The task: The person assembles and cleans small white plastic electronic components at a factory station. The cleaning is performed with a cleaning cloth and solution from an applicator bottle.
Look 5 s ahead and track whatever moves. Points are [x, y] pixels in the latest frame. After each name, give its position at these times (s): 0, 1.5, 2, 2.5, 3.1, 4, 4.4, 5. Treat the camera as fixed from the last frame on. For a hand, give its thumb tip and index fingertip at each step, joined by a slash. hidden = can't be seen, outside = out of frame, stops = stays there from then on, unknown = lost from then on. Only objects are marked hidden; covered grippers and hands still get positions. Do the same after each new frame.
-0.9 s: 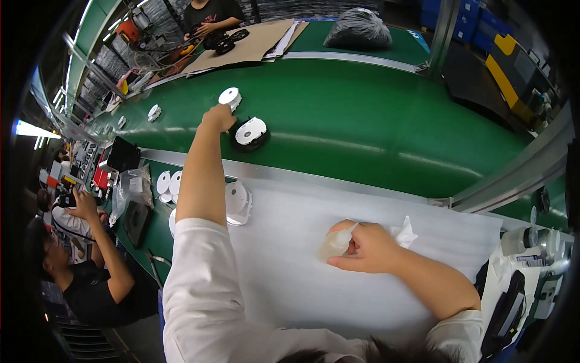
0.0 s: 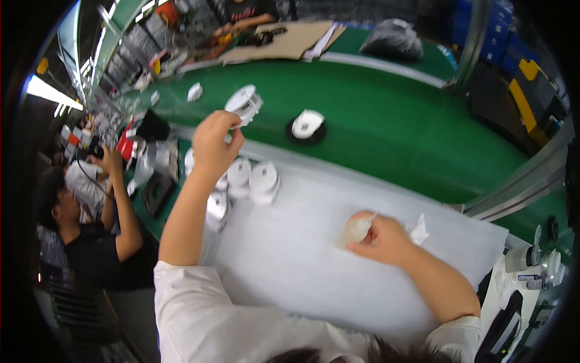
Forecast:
white round plastic component: [244, 105] [219, 224] [225, 225] [221, 225] [212, 219] stops
left hand: [237, 132]/[237, 124] [232, 245]/[225, 245] [241, 246]/[234, 248] [244, 248]/[231, 246] [236, 242]/[226, 236] [234, 246]/[221, 244] [235, 243]/[221, 244] [232, 240]/[218, 240]

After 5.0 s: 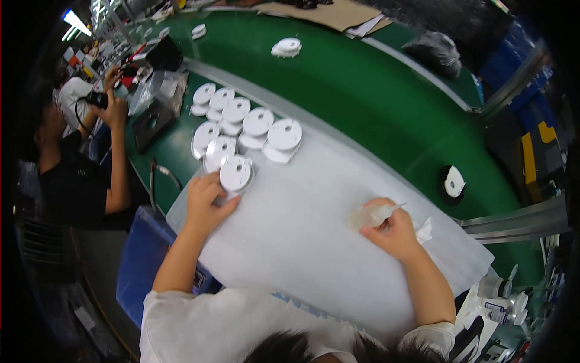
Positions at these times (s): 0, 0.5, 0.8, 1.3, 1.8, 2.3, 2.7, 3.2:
translucent applicator bottle: [372, 216] [361, 220] [361, 221] [365, 219] [345, 207] [333, 190] [331, 186] [412, 175]
left hand: [236, 201]/[221, 199] [231, 203]/[219, 199] [230, 201]/[221, 198] [231, 199]/[224, 197] [206, 191]/[203, 179] [231, 169]/[224, 163] [262, 126]/[256, 112] [279, 51]/[279, 32]
right hand: [362, 231]/[366, 209] [353, 238]/[356, 210] [355, 239]/[356, 211] [358, 237]/[360, 211] [340, 227]/[342, 204] [328, 216]/[331, 190] [322, 213]/[328, 187] [407, 198]/[412, 153]

